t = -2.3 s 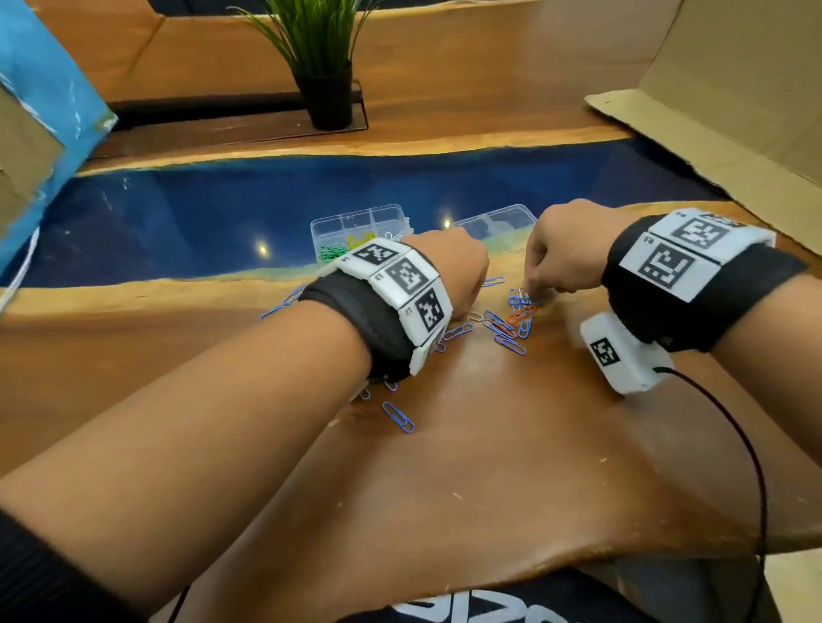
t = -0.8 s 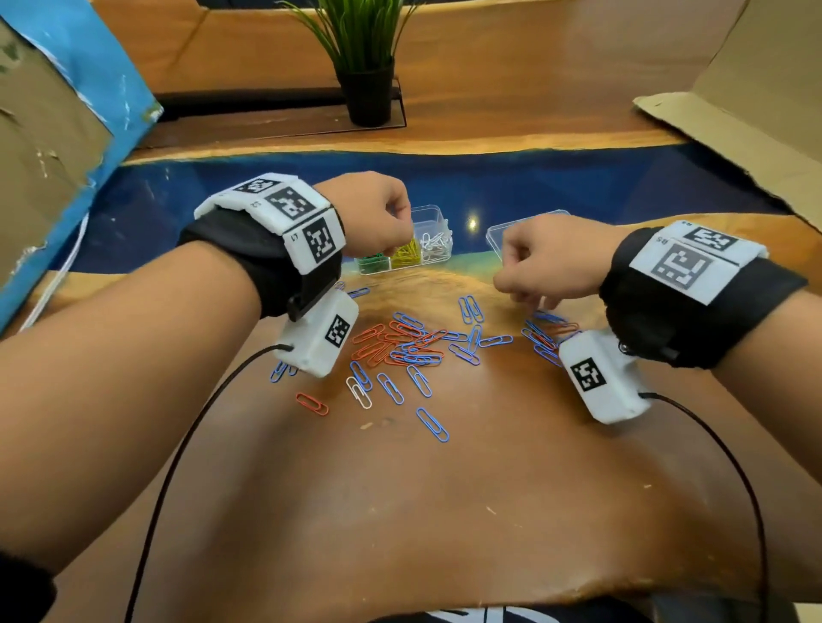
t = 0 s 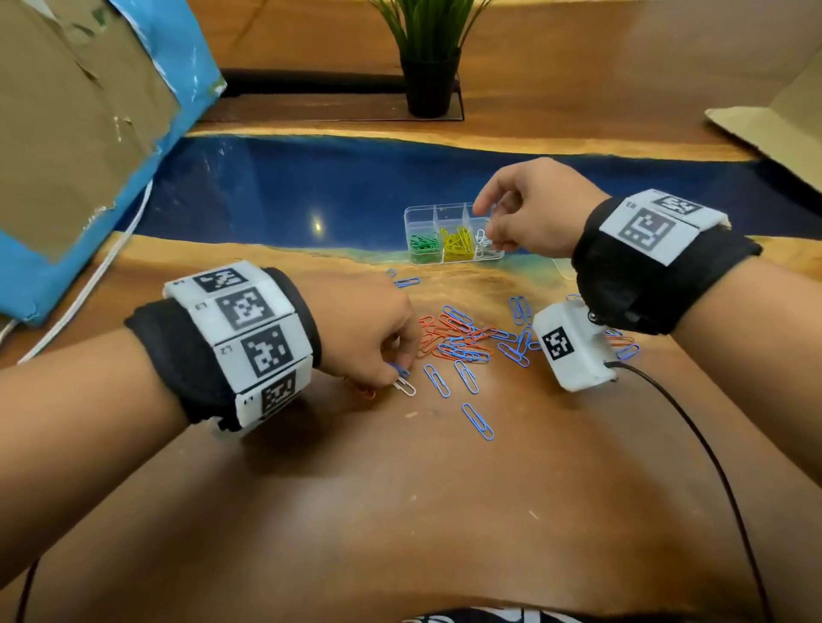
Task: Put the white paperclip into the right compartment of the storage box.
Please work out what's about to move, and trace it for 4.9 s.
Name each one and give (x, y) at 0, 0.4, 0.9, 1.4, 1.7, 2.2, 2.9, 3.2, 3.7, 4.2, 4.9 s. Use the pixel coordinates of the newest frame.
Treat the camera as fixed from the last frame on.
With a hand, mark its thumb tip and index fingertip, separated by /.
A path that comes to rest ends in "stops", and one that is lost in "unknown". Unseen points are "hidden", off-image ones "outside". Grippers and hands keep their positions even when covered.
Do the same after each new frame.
blue paperclip: (516, 310) (516, 310) (516, 310) (516, 310) (516, 310) (516, 310) (505, 293) (500, 286) hidden hidden hidden
blue paperclip: (543, 345) (543, 345) (543, 345) (543, 345) (543, 345) (543, 345) (543, 345) (543, 345) (543, 345) (535, 349) (548, 299)
left hand: (401, 370)/(405, 365) (406, 378)/(403, 372) (455, 252)/(452, 257) (495, 220)/(505, 217) (498, 219)/(505, 226) (518, 296)/(532, 294) (517, 289)/(505, 277) (489, 287)/(503, 281) (510, 311)/(511, 313) (504, 336)/(504, 330) (526, 337)/(514, 331)
right hand: (488, 229)/(477, 219) (486, 223)/(480, 218) (502, 203)/(495, 200) (565, 229)/(554, 226) (571, 274)/(550, 270) (581, 288)/(555, 287) (571, 286)/(560, 315) (523, 294)/(521, 286) (553, 304)/(533, 305) (539, 347)/(544, 343) (549, 313)/(531, 320)

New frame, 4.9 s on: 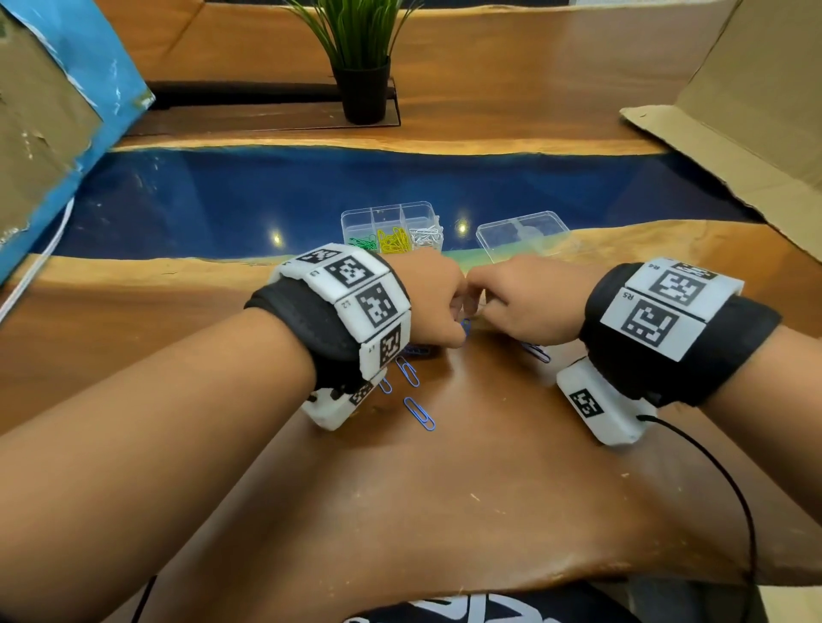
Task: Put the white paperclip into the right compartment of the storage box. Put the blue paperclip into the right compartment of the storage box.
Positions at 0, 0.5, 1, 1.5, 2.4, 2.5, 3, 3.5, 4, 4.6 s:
blue paperclip: (481, 289) (486, 250) hidden hidden hidden hidden hidden hidden hidden hidden
left hand: (463, 328)/(450, 323) (409, 224)/(404, 222) (398, 176)/(396, 186) (408, 193)/(426, 187) (360, 201)/(365, 206) (327, 230)/(322, 234) (313, 298)/(303, 288) (302, 281)/(289, 282) (264, 277)/(272, 299) (272, 346)/(261, 349)
right hand: (482, 303)/(467, 311) (451, 240)/(464, 243) (429, 196)/(431, 207) (426, 199)/(420, 194) (434, 203)/(416, 213) (432, 239)/(422, 246) (428, 321)/(411, 305) (377, 291)/(380, 301) (326, 285)/(334, 278) (329, 303)/(352, 296)

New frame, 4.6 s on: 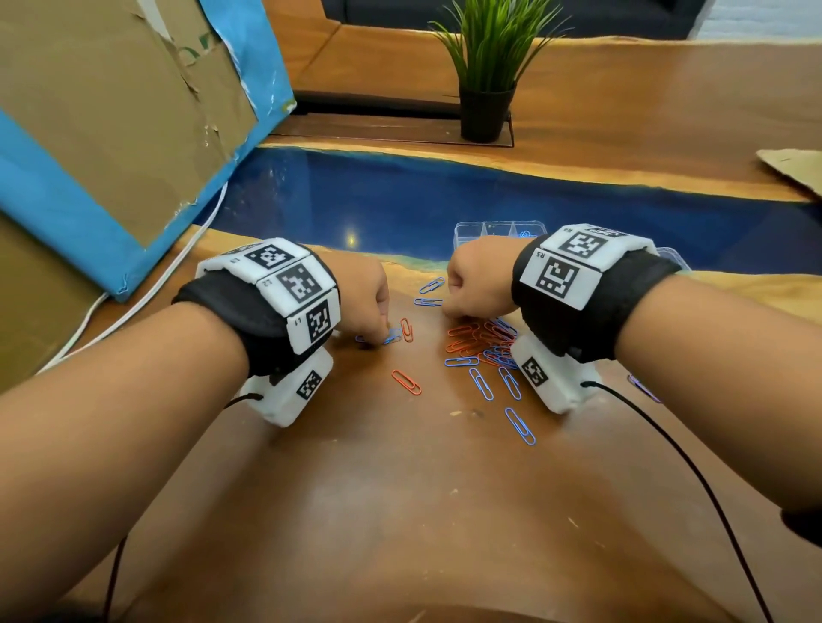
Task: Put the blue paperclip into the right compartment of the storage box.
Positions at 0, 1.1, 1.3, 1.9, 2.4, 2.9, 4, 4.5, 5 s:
blue paperclip: (390, 337) (458, 203) (498, 196) hidden hidden hidden hidden hidden hidden
blue paperclip: (426, 302) (426, 302) (426, 302) (426, 302) (426, 302) (426, 302) (426, 302) (453, 309) hidden
left hand: (384, 335)/(375, 336) (447, 222)/(454, 227) (484, 204)/(486, 208) (538, 215)/(558, 218) (508, 214)/(526, 214) (405, 282)/(397, 279) (387, 291)/(378, 287) (433, 250)/(428, 271) (503, 318)/(522, 310)
right hand: (440, 305)/(462, 302) (510, 208)/(496, 203) (516, 205)/(509, 192) (594, 221)/(580, 219) (524, 241)/(549, 238) (530, 211)/(535, 212) (425, 271)/(425, 277) (447, 312)/(469, 306) (576, 306)/(564, 313)

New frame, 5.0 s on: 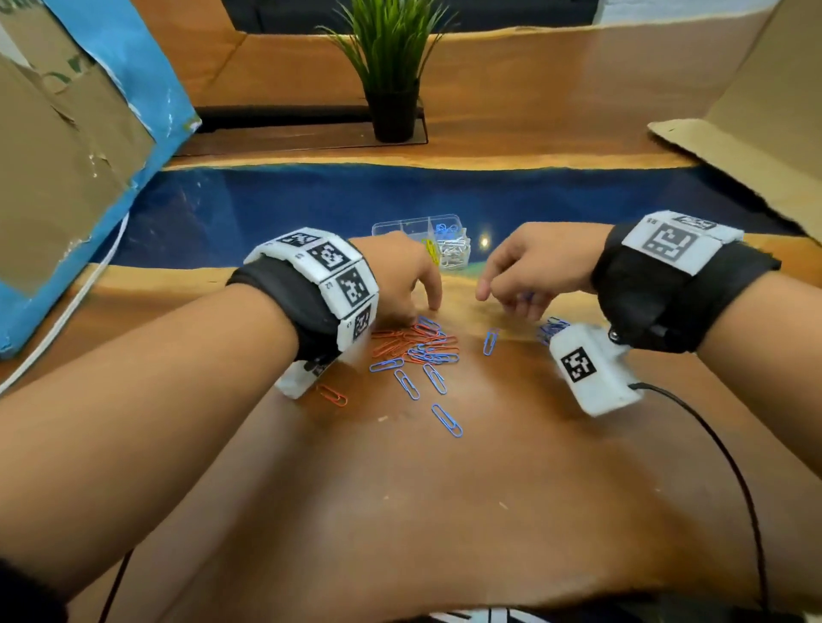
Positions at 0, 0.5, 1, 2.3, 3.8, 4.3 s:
blue paperclip: hidden hidden hidden hidden (543, 319) (524, 317)
left hand: (425, 316)/(444, 305) (418, 313)/(429, 309) (423, 319)/(409, 309) (406, 211)/(419, 177) (461, 360)/(450, 335) (452, 322)/(447, 328)
right hand: (491, 294)/(483, 302) (495, 303)/(496, 319) (488, 350)/(504, 346) (412, 199)/(410, 197) (550, 314)/(540, 317) (521, 312)/(509, 312)

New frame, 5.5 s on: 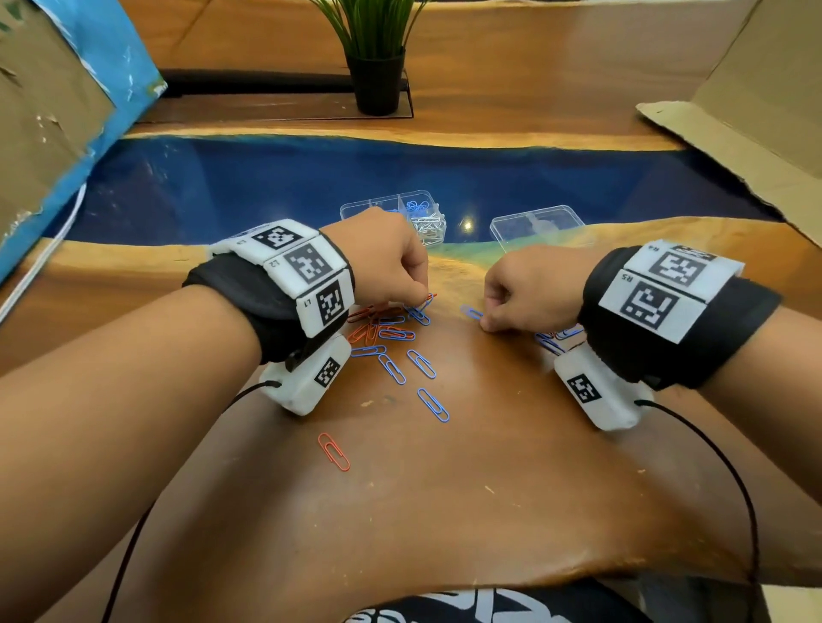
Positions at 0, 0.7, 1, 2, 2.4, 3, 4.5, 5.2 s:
blue paperclip: (473, 313) (468, 315) (516, 289) hidden hidden (574, 290) hidden hidden
left hand: (426, 290)/(421, 299) (416, 302)/(412, 301) (421, 297)/(442, 293) (422, 303)/(425, 302) (427, 310)/(429, 316) (438, 289)/(419, 274) (373, 201)/(375, 159) (364, 260)/(348, 194)
right hand: (473, 324)/(495, 324) (466, 325)/(490, 327) (522, 284)/(486, 291) (533, 347)/(548, 351) (533, 344)/(550, 348) (560, 276)/(543, 286) (391, 177)/(369, 167) (406, 234)/(409, 218)

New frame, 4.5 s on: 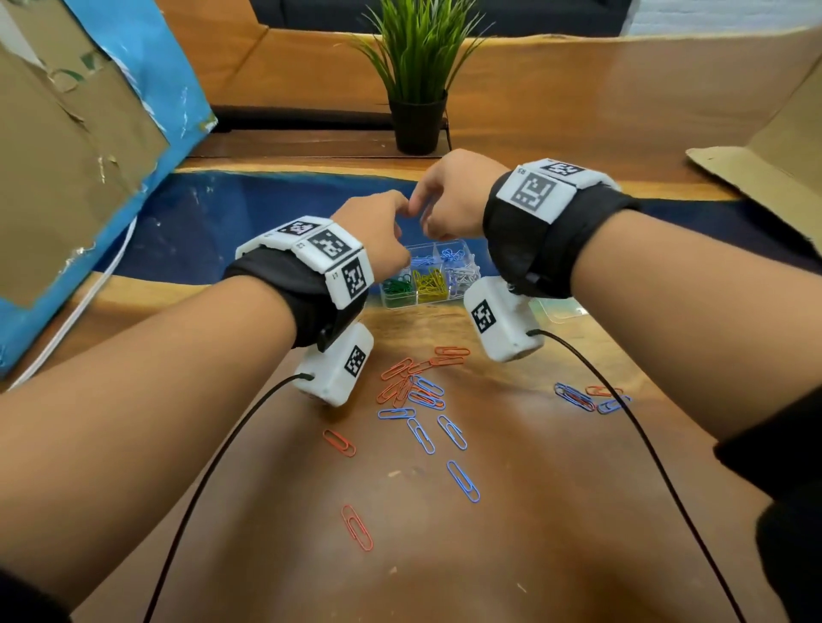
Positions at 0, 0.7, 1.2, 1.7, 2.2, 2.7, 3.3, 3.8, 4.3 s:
blue paperclip: (428, 385) (428, 385) (428, 385) (424, 382) (451, 367) (468, 379) hidden hidden hidden
left hand: (408, 251)/(412, 207) (395, 309)/(383, 239) (393, 315)/(365, 249) (411, 330)/(378, 297) (436, 389)/(437, 378) (428, 383)/(424, 390) (452, 369)/(447, 383) (465, 431)/(464, 435) (534, 384)/(522, 389)
right hand: (428, 229)/(407, 217) (440, 287)/(444, 269) (437, 242)/(421, 239) (418, 379)/(438, 373) (452, 369)/(466, 357) (465, 386)/(473, 374) (493, 388)/(490, 387) (590, 361)/(590, 358) (569, 353)/(592, 381)

